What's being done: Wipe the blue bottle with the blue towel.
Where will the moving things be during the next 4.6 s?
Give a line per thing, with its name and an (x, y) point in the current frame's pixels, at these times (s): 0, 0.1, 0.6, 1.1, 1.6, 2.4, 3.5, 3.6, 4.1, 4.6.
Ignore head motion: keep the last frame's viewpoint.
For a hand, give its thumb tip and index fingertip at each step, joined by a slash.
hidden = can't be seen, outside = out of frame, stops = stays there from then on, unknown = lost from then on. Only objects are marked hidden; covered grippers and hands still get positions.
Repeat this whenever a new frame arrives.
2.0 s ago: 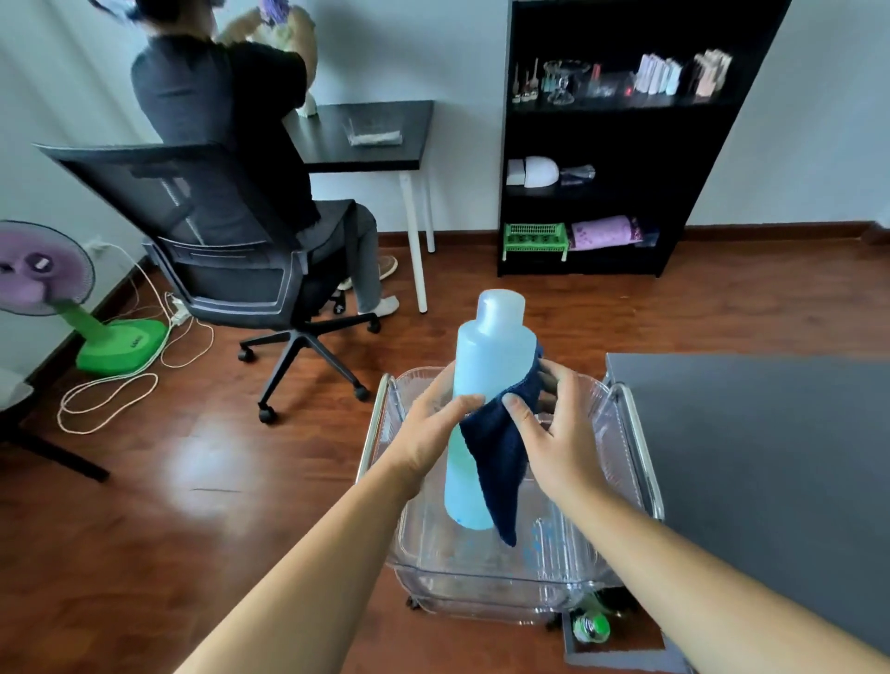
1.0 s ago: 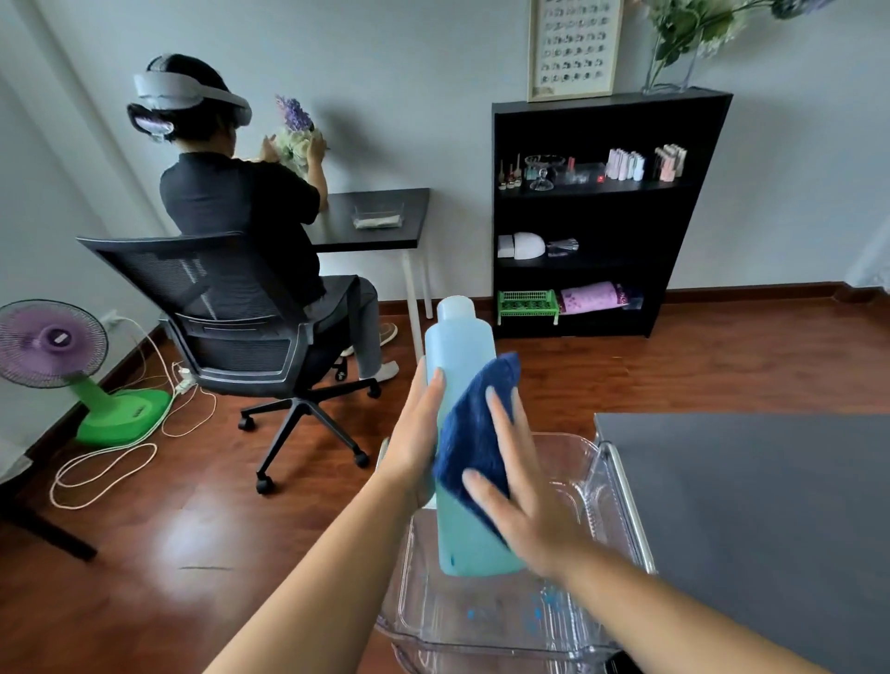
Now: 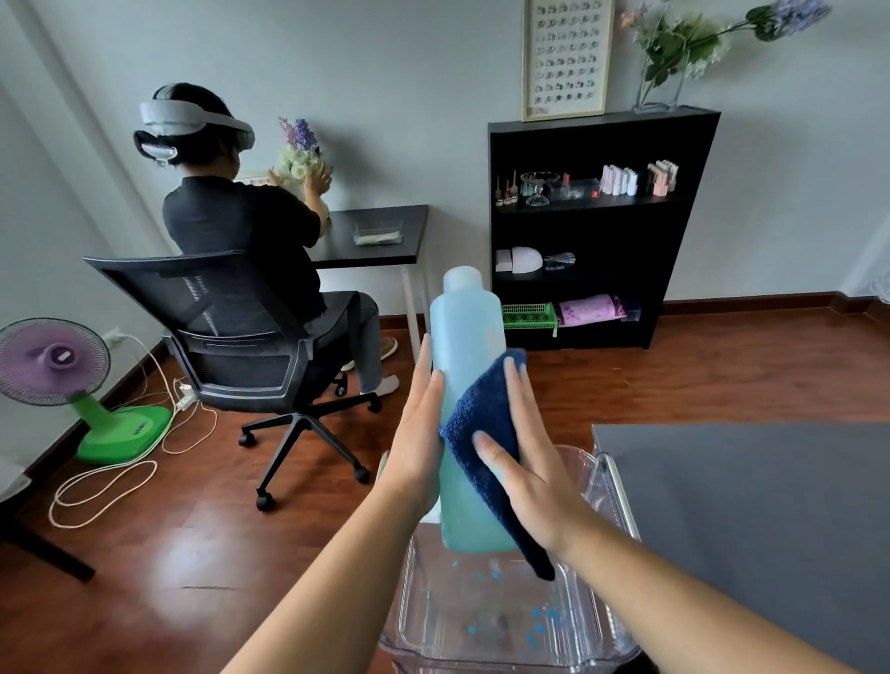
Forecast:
light blue plastic bottle: (470, 414) (484, 421) (464, 392) (464, 375) (496, 407) (495, 399) (472, 377) (477, 372) (478, 359) (497, 363)
dark blue towel: (489, 445) (493, 393) (500, 444) (506, 391) (502, 326) (518, 315) (491, 406) (489, 384) (522, 391) (538, 314)
left hand: (446, 369)/(443, 334) (462, 368)/(480, 353) (442, 339)/(432, 304) (459, 339)/(449, 303) (480, 352)/(491, 331) (479, 353)/(488, 326) (458, 342)/(451, 297) (462, 337)/(469, 308) (451, 311)/(450, 283) (474, 322)/(484, 299)
right hand: (473, 425)/(509, 353) (475, 379)/(509, 312) (479, 435)/(508, 353) (482, 375)/(484, 315) (476, 325)/(505, 252) (495, 293)/(509, 243) (468, 421)/(502, 320) (466, 401)/(486, 303) (496, 392)/(516, 300) (510, 295)/(505, 238)

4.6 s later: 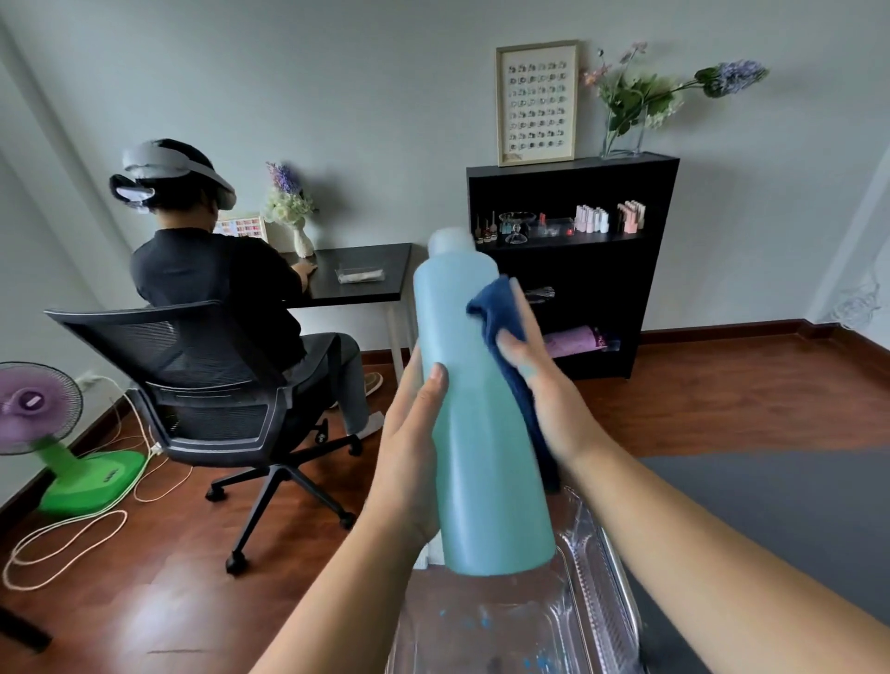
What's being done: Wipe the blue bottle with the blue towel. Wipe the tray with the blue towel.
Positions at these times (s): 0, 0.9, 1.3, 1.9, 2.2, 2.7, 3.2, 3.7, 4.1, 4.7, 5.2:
light blue plastic bottle: (476, 407) (455, 420) (461, 464) (421, 542) (413, 542) stops
dark blue towel: (512, 361) (494, 456) (522, 543) (551, 608) (547, 616) (537, 611) (507, 633) (492, 644) (506, 640) (491, 663) (500, 672)
left hand: (451, 371)/(462, 346) (458, 393)/(461, 385) (488, 480)/(440, 433) (451, 564)/(401, 526) (444, 560)/(393, 527) (445, 598)/(383, 544) (374, 590)/(347, 534) (353, 577)/(358, 522) stops
right hand: (485, 344)/(478, 290) (468, 444)/(494, 366) (513, 506)/(501, 458) (533, 566)/(523, 535) (528, 574)/(516, 544) (517, 571)/(504, 540) (482, 658)/(463, 622) outside/(445, 638) (503, 670)/(457, 637) (466, 673)/(442, 657) outside

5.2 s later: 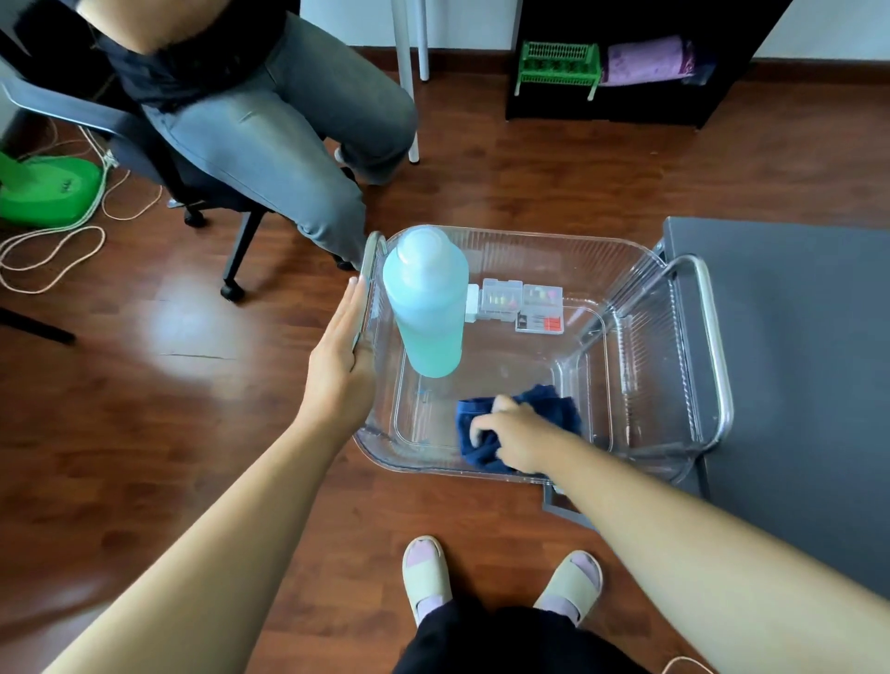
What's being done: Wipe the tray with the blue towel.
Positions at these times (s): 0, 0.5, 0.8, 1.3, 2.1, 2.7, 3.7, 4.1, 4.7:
light blue plastic bottle: (427, 300) (427, 300) (427, 300) (427, 300) (427, 300) (427, 300) (427, 300) (430, 303) (529, 317)
dark blue towel: (517, 428) (578, 421) (467, 430) (535, 436) (510, 418) (540, 381) (529, 428) (580, 427) (583, 431)
left hand: (357, 341)/(362, 271) (363, 336)/(352, 271) (362, 336)/(356, 270) (363, 332)/(354, 274) (360, 332)/(361, 271) (361, 329)/(360, 273) (353, 337)/(364, 272) (461, 328)/(394, 234) (563, 326)/(522, 249)
right hand: (504, 441)/(480, 444) (580, 440)/(559, 429) (451, 447)/(434, 435) (538, 445)/(508, 454) (491, 423)/(473, 393) (519, 388)/(502, 373) (530, 435)/(508, 435) (581, 426)/(561, 423) (595, 439)/(568, 437)

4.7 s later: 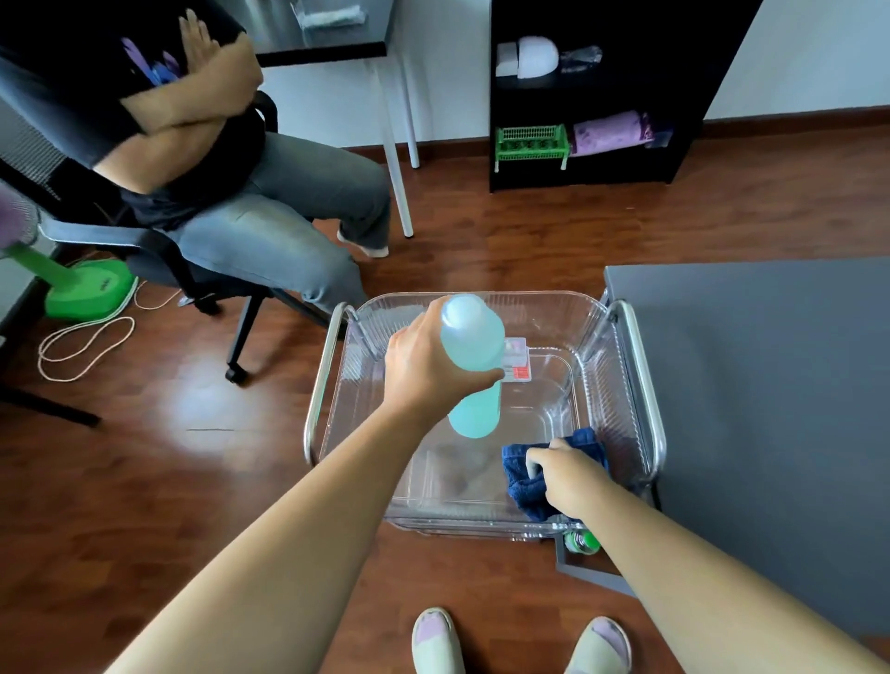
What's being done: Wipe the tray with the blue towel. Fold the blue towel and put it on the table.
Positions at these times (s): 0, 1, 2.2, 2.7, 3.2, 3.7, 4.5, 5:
dark blue towel: (552, 472) (400, 461) (492, 484) (500, 485) (505, 490) (511, 465) outside (819, 504)
left hand: (500, 369)/(458, 305) (316, 391)/(333, 347) (315, 394)/(334, 348) (432, 460)/(435, 406) (461, 470)/(463, 455) (467, 456)/(477, 440) (854, 492)/(861, 468) (711, 428)/(728, 388)
right hand: (564, 479)/(538, 479) (395, 453)/(386, 443) (482, 478)/(470, 472) (514, 465)/(505, 461) (523, 485)/(531, 475) (539, 459)/(533, 443) outside (790, 438)/(783, 421)

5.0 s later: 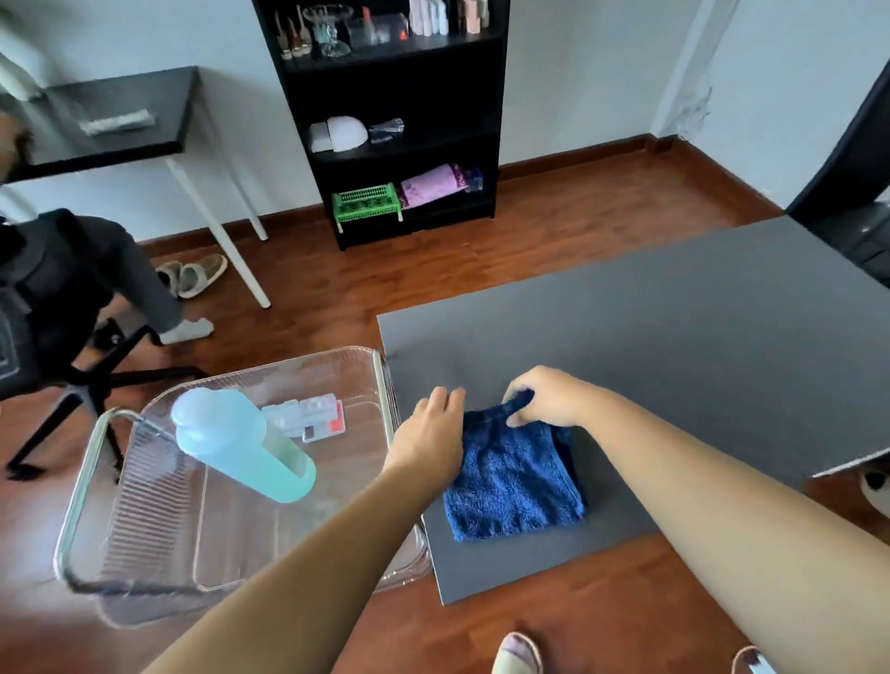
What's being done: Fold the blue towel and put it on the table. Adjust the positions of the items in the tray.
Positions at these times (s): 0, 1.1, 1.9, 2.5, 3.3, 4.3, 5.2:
light blue plastic bottle: (245, 445) (245, 445) (236, 447) (311, 442) (324, 401) (332, 369) (330, 370)
dark blue towel: (512, 472) (468, 466) stops
left hand: (447, 434)/(457, 397) (324, 428)/(279, 353) (230, 468)/(211, 405) (299, 455)/(308, 387) (326, 413)/(305, 359) (326, 382)/(327, 319) (331, 382)/(316, 327)
right hand: (504, 424)/(501, 412) (350, 388)/(351, 344) (240, 467)/(231, 401) (307, 469)/(324, 404) (315, 407)/(317, 343) (332, 387)/(353, 321) (342, 378)/(339, 321)

